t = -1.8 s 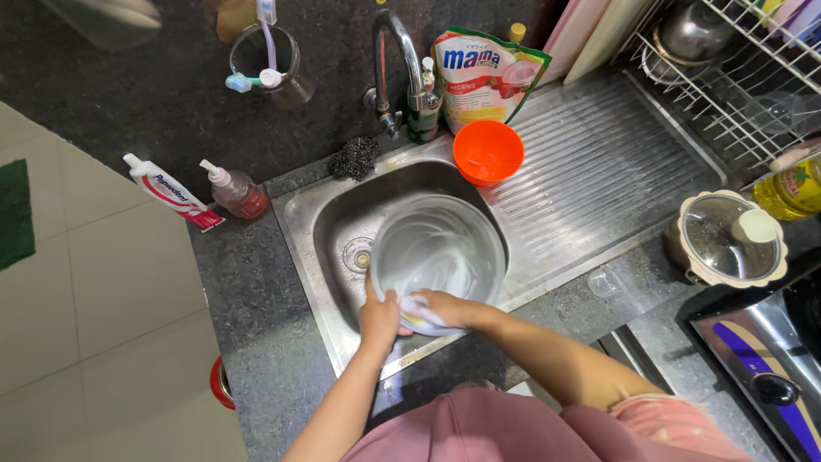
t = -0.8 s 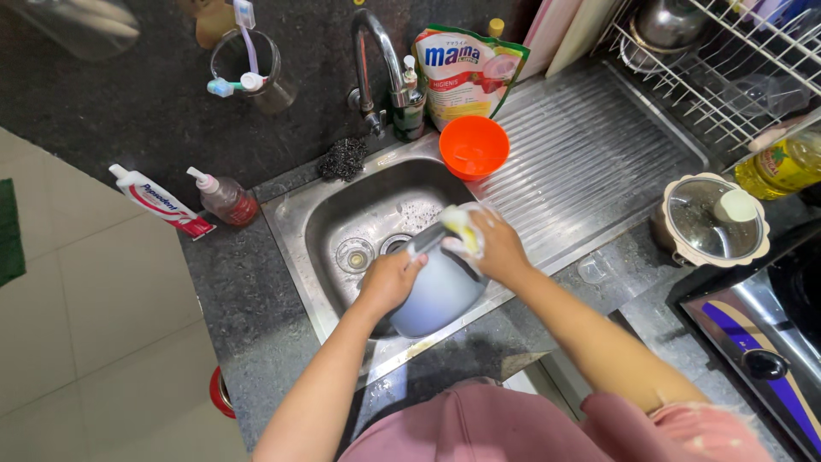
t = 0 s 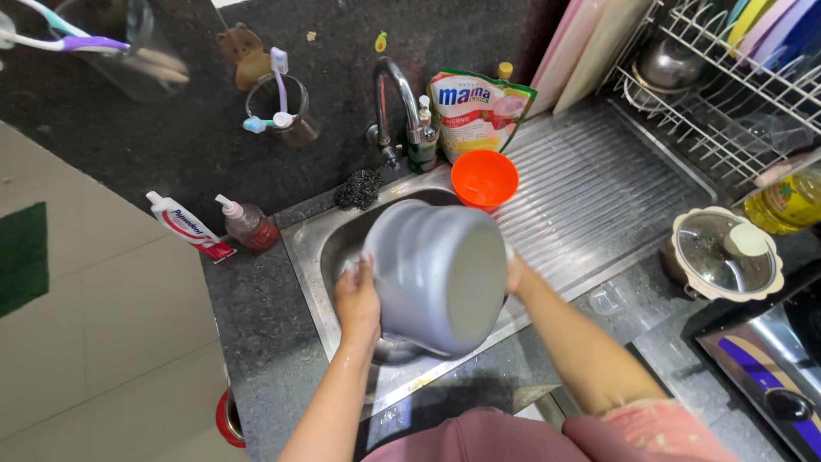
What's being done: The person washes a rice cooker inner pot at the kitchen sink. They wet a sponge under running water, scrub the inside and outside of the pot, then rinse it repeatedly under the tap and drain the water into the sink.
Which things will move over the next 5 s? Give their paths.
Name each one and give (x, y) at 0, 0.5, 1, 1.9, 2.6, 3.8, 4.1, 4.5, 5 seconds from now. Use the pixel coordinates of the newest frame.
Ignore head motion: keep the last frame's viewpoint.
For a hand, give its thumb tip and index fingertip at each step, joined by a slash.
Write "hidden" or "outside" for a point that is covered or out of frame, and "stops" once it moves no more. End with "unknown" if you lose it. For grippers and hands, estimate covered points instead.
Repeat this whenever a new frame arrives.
gray rice cooker inner pot: (436, 277) (409, 257) (430, 283) (426, 275) (423, 262) (433, 253) (435, 252) (434, 251) (425, 249)
yellow sponge: (469, 238) (454, 271) (457, 214) (475, 164) (468, 172) stops
left hand: (365, 256)/(374, 260) (376, 265)/(384, 263) (382, 277)/(396, 280) (404, 256)/(402, 274) (405, 230)/(405, 250) (413, 216)/(416, 219) (414, 214)/(416, 221) (414, 216)/(417, 225) (401, 215)/(407, 234)
right hand: (480, 237)/(464, 242) (434, 296)/(436, 283) (448, 214)/(444, 207) (483, 153)/(488, 162) (375, 164)/(381, 165) (401, 192)/(401, 190) (406, 191)/(400, 197) (409, 186)/(403, 192) (401, 195)/(396, 199)

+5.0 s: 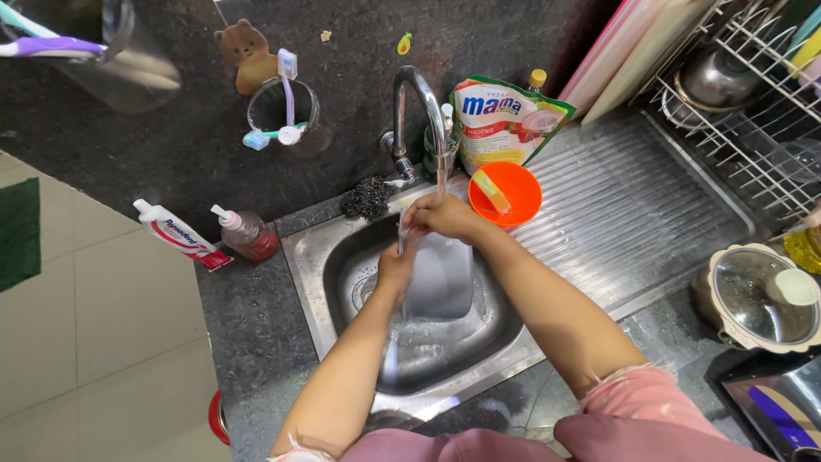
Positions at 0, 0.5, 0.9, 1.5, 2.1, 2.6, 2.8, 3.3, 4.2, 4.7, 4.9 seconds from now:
gray rice cooker inner pot: (437, 272) (430, 264) (426, 265) (400, 263) (391, 274) (411, 274) (412, 273) (434, 265) (457, 305) (435, 295) (421, 297)
left hand: (413, 235)/(418, 254) (400, 235)/(412, 246) (389, 237)/(402, 242) (345, 271)/(368, 256) (325, 296)/(350, 280) (365, 260)/(380, 259) (367, 250)/(380, 253) (426, 219)/(437, 240) (427, 251)/(422, 236) (374, 292)/(385, 275) (363, 293)/(372, 277)
right hand: (415, 215)/(409, 219) (399, 175)/(389, 170) (412, 222)/(406, 222) (432, 226)/(428, 234) (426, 217)/(425, 223) (403, 209)/(399, 216) (416, 206)/(412, 217) (443, 287)/(442, 241) (518, 293)/(506, 271) (470, 246)/(475, 243) (436, 237)/(432, 234)

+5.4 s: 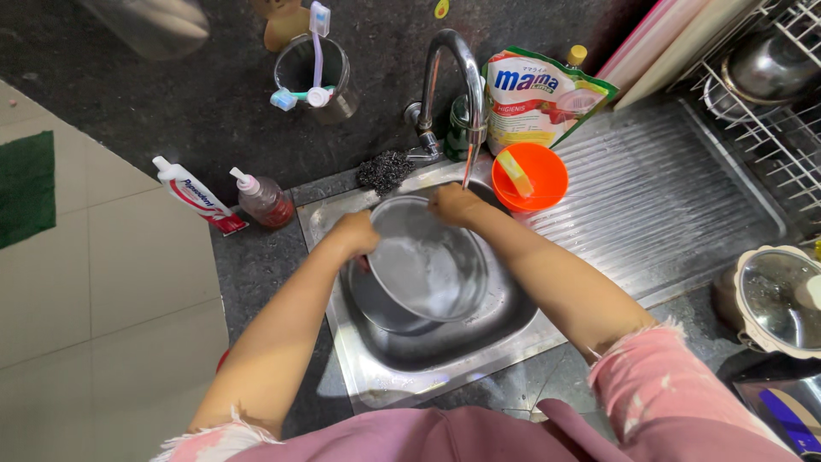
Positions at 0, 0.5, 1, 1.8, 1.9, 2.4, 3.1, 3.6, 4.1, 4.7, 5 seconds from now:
gray rice cooker inner pot: (419, 264) (404, 248) (440, 269) (446, 268) (438, 260) (434, 280) (501, 249) (516, 244) (521, 229) (490, 277) (463, 282)
left hand: (369, 241)/(374, 232) (359, 225)/(366, 209) (379, 253)/(387, 238) (392, 242)/(401, 231) (385, 231)/(392, 225) (380, 254)/(388, 245) (454, 242)/(441, 250) (464, 221)/(452, 237) (465, 193)/(460, 199) (426, 242)/(423, 246) (399, 243)/(401, 248)
right hand: (434, 210)/(432, 211) (452, 279)/(450, 278) (446, 221)/(440, 218) (466, 236)/(465, 204) (467, 243)/(475, 215) (496, 272)/(484, 250) (516, 257)/(515, 207) (498, 287)/(504, 235) (503, 284)/(513, 231) (554, 267)/(548, 237) (528, 261)/(517, 256)

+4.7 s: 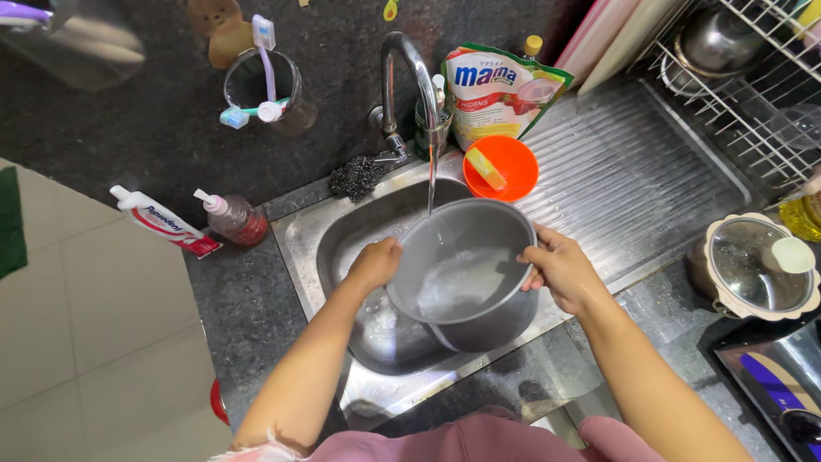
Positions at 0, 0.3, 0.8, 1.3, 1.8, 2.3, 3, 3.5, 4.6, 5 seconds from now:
gray rice cooker inner pot: (464, 273) (439, 281) (402, 262) (393, 259) (394, 258) (470, 220) (492, 225) (495, 249) (487, 231) (487, 241)
left hand: (399, 245)/(397, 250) (371, 249)/(374, 255) (357, 251)/(349, 231) (337, 245)/(337, 219) (343, 213)/(342, 200) (502, 289)/(505, 273) (446, 258)/(454, 235) (437, 251)/(428, 233) (418, 213)/(415, 211) (422, 224)/(422, 226)
right hand: (522, 257)/(514, 228) (500, 253)/(490, 250) (450, 236)/(453, 239) (398, 195)/(407, 192) (444, 238)/(437, 222) (521, 255)/(534, 213) (539, 254)/(559, 202) (502, 245)/(511, 193) (513, 227)/(525, 180) (536, 230)/(538, 193)

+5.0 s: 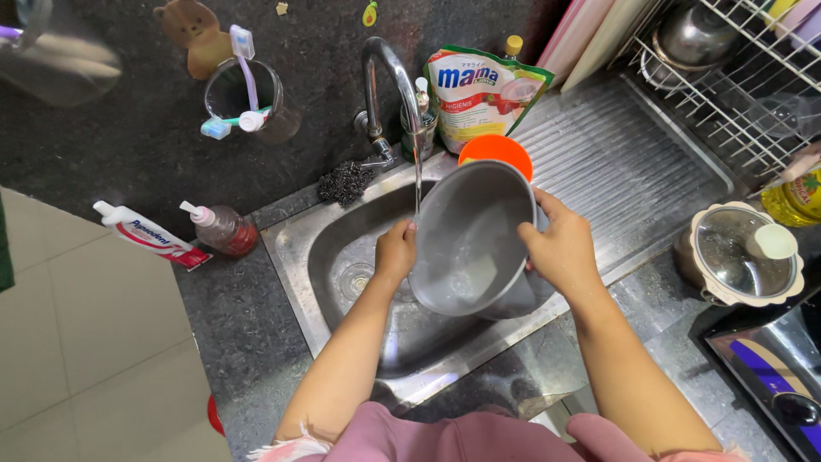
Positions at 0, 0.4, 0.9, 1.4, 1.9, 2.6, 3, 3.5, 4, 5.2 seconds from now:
gray rice cooker inner pot: (477, 239) (475, 259) (454, 279) (412, 285) (375, 249) (370, 242) (434, 240) (493, 187) (494, 189) (380, 245)
left hand: (412, 224)/(413, 226) (406, 239)/(406, 242) (380, 255)/(380, 257) (340, 259)/(332, 258) (335, 246)/(326, 246) (318, 227)/(315, 217) (399, 231)/(396, 212) (463, 243)/(468, 235) (436, 218)/(406, 168) (349, 249)/(336, 222)
right hand: (524, 226)/(525, 190) (523, 233)/(521, 211) (509, 239)/(501, 235) (470, 244)/(459, 250) (426, 216)/(423, 218) (417, 219)/(415, 209) (491, 258)/(490, 226) (532, 248)/(573, 201) (534, 237)/(568, 183) (445, 235)/(436, 250)

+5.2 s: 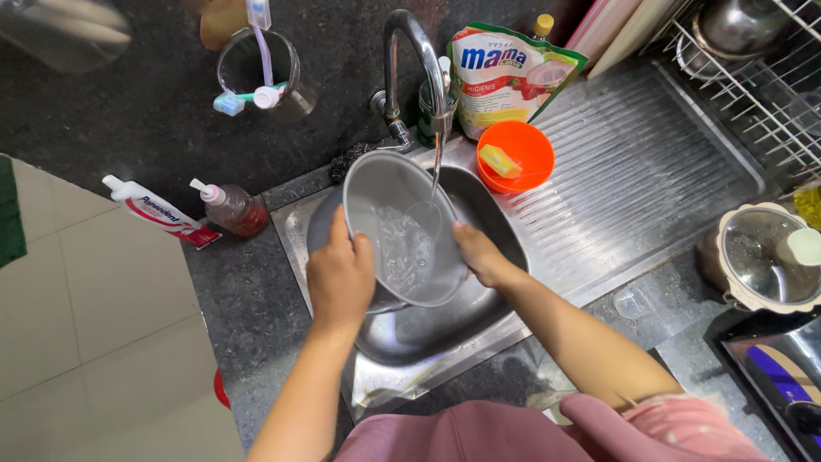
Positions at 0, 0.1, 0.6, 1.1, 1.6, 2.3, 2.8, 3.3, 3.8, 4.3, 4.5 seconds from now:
gray rice cooker inner pot: (391, 231) (385, 223) (365, 206) (411, 240) (470, 223) (443, 257) (450, 238) (448, 246) (497, 258) (560, 284) (561, 281)
left hand: (360, 234)/(347, 206) (371, 239)/(349, 208) (371, 247)/(349, 216) (348, 262)/(335, 243) (439, 262)/(434, 256) (402, 277)/(403, 263) (405, 284)/(381, 244) (408, 287)/(395, 251) (457, 308)/(442, 264) (500, 326)/(485, 261) (503, 315)/(489, 248)
right hand: (457, 223)/(447, 238) (448, 209)/(444, 224) (427, 173)/(436, 184) (468, 220)/(474, 213) (452, 257)/(445, 229) (490, 221)/(486, 199) (411, 229)/(435, 199) (442, 272)/(446, 268) (540, 302)/(542, 297) (572, 304)/(579, 292) (544, 299)/(555, 276)

